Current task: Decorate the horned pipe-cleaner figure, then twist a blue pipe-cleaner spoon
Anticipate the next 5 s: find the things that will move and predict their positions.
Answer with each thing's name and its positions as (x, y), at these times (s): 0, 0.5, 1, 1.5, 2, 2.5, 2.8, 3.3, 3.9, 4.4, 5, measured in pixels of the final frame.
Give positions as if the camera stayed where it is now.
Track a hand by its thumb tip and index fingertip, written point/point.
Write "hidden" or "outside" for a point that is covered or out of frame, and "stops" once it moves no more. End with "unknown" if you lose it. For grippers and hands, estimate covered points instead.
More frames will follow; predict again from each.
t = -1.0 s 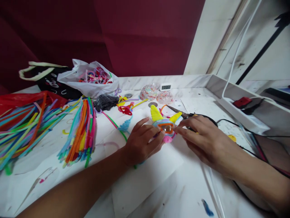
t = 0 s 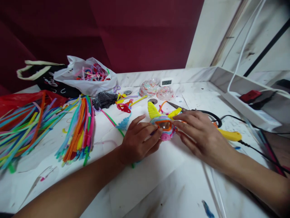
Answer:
right hand: (180, 134)/(170, 125) (174, 134)/(166, 122) (171, 135)/(165, 122) (169, 135)/(164, 120) (168, 137)/(163, 120) (169, 137)/(163, 121) stops

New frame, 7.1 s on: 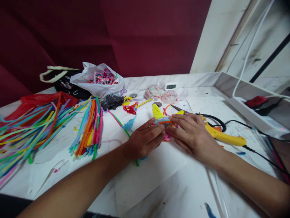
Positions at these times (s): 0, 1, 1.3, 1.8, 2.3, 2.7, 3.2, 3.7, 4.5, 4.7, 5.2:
horned pipe-cleaner figure: (165, 125) (165, 125) (164, 125) (165, 127) (164, 127) stops
left hand: (163, 140)/(167, 135) (156, 133)/(158, 125) (157, 135)/(162, 127) (157, 135)/(160, 128) (146, 120)/(147, 115) (148, 118)/(142, 110) (149, 121)/(143, 113) (148, 119)/(150, 115) (155, 125)/(156, 120) (155, 125)/(157, 121) (159, 126)/(159, 122)
right hand: (172, 137)/(166, 131) (172, 137)/(166, 131) (172, 137)/(166, 131) (172, 139)/(169, 124) (179, 134)/(176, 121) (184, 132)/(181, 121) (178, 136)/(173, 129) (166, 139)/(158, 129) (166, 137)/(159, 129) (164, 139)/(160, 130) (165, 140)/(160, 131)

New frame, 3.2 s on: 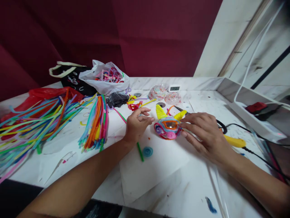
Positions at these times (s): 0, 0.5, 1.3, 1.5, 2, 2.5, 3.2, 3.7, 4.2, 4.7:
left hand: (155, 119)/(149, 111) (154, 117)/(156, 114) (161, 123)/(161, 119) (161, 123)/(162, 120) (165, 124)/(165, 121) (165, 125)/(164, 120) (164, 124)/(166, 122) (165, 125)/(164, 124) (169, 127)/(169, 121) (168, 125)/(167, 120)
right hand: (183, 134)/(179, 127) (172, 136)/(164, 126) (171, 134)/(165, 127) (170, 136)/(166, 127) (170, 137)/(166, 129) (172, 136)/(166, 130) (174, 138)/(168, 132) (174, 132)/(173, 132) (175, 130)/(174, 127) (186, 128)/(185, 124)

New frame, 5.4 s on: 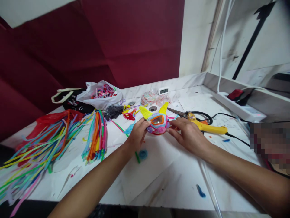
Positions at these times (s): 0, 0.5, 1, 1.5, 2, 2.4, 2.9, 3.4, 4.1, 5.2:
horned pipe-cleaner figure: (157, 122) (164, 111) (160, 114) (151, 112) (152, 113) (157, 115) (159, 117) (159, 117) (151, 110) (164, 117)
left hand: (152, 121)/(151, 122) (159, 110)/(163, 108) (153, 112)/(158, 109) (144, 111)/(147, 107) (145, 113)/(149, 110) (151, 115)/(154, 109) (150, 117)/(155, 109) (150, 117)/(156, 111) (142, 110)/(149, 105) (161, 118)/(161, 109)
right hand: (168, 129)/(169, 129) (174, 118)/(174, 117) (171, 120)/(168, 116) (171, 126)/(167, 119) (170, 130)/(165, 128) (169, 124)/(169, 116) (169, 123)/(172, 118) (169, 123)/(173, 118) (171, 119)/(172, 120) (167, 123)/(171, 114)

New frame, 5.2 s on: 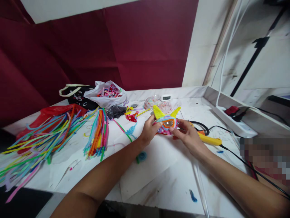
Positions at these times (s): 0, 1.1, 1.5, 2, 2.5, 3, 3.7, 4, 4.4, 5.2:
left hand: (164, 123)/(164, 116) (168, 129)/(167, 119) (169, 130)/(168, 119) (169, 130)/(167, 120) (169, 129)/(167, 119) (164, 123)/(164, 113) (156, 118)/(159, 112) (158, 117)/(162, 112) (161, 117)/(163, 113) (167, 124)/(165, 116)
right hand: (169, 129)/(173, 121) (171, 129)/(175, 121) (171, 129)/(175, 122) (170, 130)/(175, 122) (170, 129)/(175, 121) (171, 130)/(174, 119) (175, 127)/(175, 118) (175, 126)/(176, 119) (174, 125)/(176, 118) (176, 124)/(176, 119)

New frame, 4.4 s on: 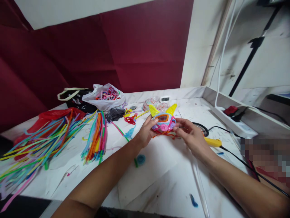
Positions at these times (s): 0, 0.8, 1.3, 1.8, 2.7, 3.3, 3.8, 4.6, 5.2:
horned pipe-cleaner figure: (163, 121) (164, 119) (160, 117) (155, 117) (149, 127) (145, 132) (145, 133) (144, 132) (142, 131)
left hand: (159, 119)/(161, 115) (165, 126)/(163, 117) (161, 123)/(158, 115) (158, 125)/(153, 112) (149, 136)/(147, 122) (147, 144)/(143, 127) (146, 143)/(143, 128) (143, 137)/(139, 121) (127, 123)/(122, 120)
right hand: (172, 127)/(174, 120) (174, 126)/(175, 120) (174, 125)/(175, 119) (171, 133)/(170, 127) (172, 139)/(167, 139) (173, 137)/(171, 136) (173, 137)/(173, 137) (173, 137)/(175, 140) (174, 135)/(172, 136)

